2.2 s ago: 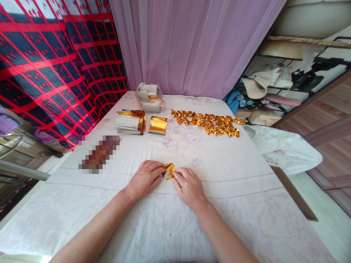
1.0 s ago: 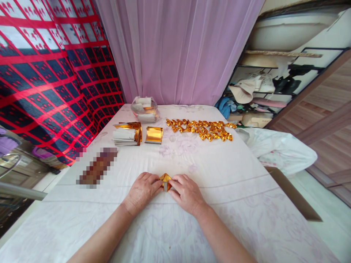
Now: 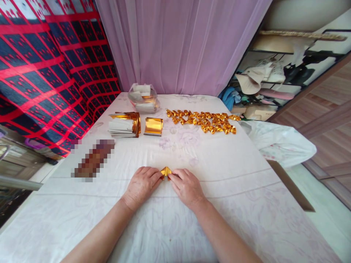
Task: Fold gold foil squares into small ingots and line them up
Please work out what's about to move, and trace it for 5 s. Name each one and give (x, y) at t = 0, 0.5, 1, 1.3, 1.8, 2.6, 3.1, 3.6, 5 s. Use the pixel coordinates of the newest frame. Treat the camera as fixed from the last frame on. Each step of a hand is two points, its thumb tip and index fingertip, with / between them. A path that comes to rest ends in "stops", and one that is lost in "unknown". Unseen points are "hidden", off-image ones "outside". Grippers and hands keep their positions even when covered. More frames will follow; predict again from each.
left hand: (161, 179)/(162, 174) (160, 175)/(160, 175) (159, 173)/(158, 176) (159, 172)/(158, 176) (159, 172)/(157, 176) (157, 174)/(165, 171) (158, 173)/(165, 169) stops
right hand: (172, 180)/(167, 177) (174, 175)/(170, 176) (173, 173)/(173, 177) (174, 171)/(174, 176) (174, 171)/(173, 176) (174, 172)/(169, 169) (173, 174)/(166, 167) (172, 178)/(164, 173) (172, 182)/(167, 174)

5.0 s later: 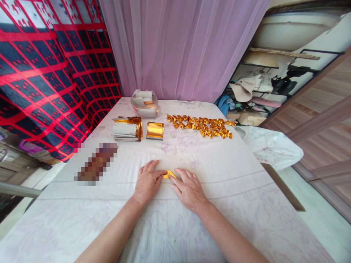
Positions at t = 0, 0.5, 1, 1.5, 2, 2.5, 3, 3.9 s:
gold foil piece folded into an ingot: (168, 175) (168, 175) (170, 168) (170, 149) (171, 151) stops
left hand: (161, 174)/(166, 172) (164, 178)/(166, 173) (164, 167)/(166, 170) (165, 149)/(165, 147) (166, 151)/(166, 150) (166, 151)/(167, 152) (166, 153)/(168, 153) (165, 154)/(167, 155)
right hand: (174, 185)/(169, 177) (176, 180)/(173, 176) (176, 167)/(174, 170) (177, 150)/(173, 151) (177, 151)/(175, 149) (178, 151)/(176, 154) stops

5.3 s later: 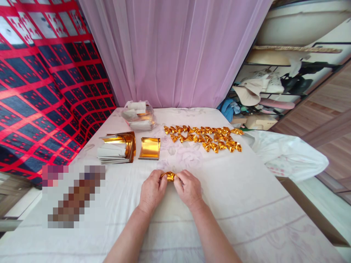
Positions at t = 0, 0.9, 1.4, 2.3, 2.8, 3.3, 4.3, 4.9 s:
gold foil piece folded into an ingot: (171, 176) (171, 175) (169, 173) (183, 157) (199, 148) stops
left hand: (164, 176)/(165, 176) (167, 177)/(166, 180) (163, 174)/(163, 173) (163, 173)/(162, 167) (162, 173)/(162, 168) (162, 174)/(163, 168) (145, 165)/(147, 166) (142, 165)/(147, 165)
right hand: (178, 176)/(177, 184) (179, 174)/(177, 181) (177, 175)/(176, 175) (190, 163)/(189, 169) (202, 154)/(201, 156) (203, 152)/(202, 154) (173, 152)/(174, 155) (157, 146)/(159, 148)

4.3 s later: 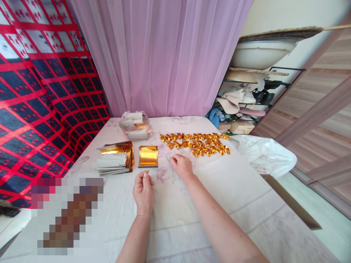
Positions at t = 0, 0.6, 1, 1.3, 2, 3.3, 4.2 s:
gold foil square with white back: (148, 156) (148, 156) (149, 155) (162, 155) (183, 176) (188, 223) (182, 223)
left hand: (147, 173)/(148, 173) (143, 173)/(148, 173) (143, 172)/(148, 172) (144, 172)/(149, 173) (166, 179)/(163, 172) (176, 210)/(171, 199) (176, 223)/(182, 213)
right hand: (171, 158)/(172, 161) (155, 154)/(156, 155) (159, 154)/(157, 155) (171, 155)/(168, 156) (190, 171)/(191, 175) (196, 222)/(199, 223) (198, 237)/(185, 225)

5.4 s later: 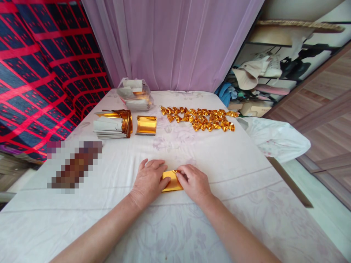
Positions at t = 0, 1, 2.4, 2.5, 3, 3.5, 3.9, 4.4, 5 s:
left hand: (167, 177)/(168, 170) (165, 176)/(166, 176) (163, 173)/(164, 174) (163, 173)/(164, 173) (163, 173)/(163, 175) (161, 172)/(162, 165) (161, 172)/(162, 166) (160, 172)/(163, 167) (162, 171)/(165, 168)

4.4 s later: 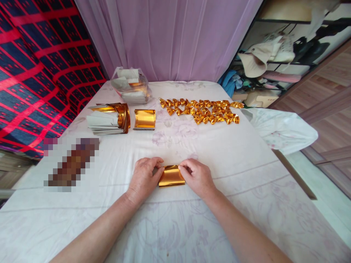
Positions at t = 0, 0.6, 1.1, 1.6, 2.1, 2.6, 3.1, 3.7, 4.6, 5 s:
right hand: (181, 166)/(180, 170) (181, 166)/(180, 169) (181, 166)/(180, 167) (183, 165)/(180, 166) (179, 171)/(176, 171) (178, 178)/(175, 174) (182, 181)/(174, 178) (185, 182)/(178, 180) (171, 182)/(172, 185) (174, 185)/(173, 189)

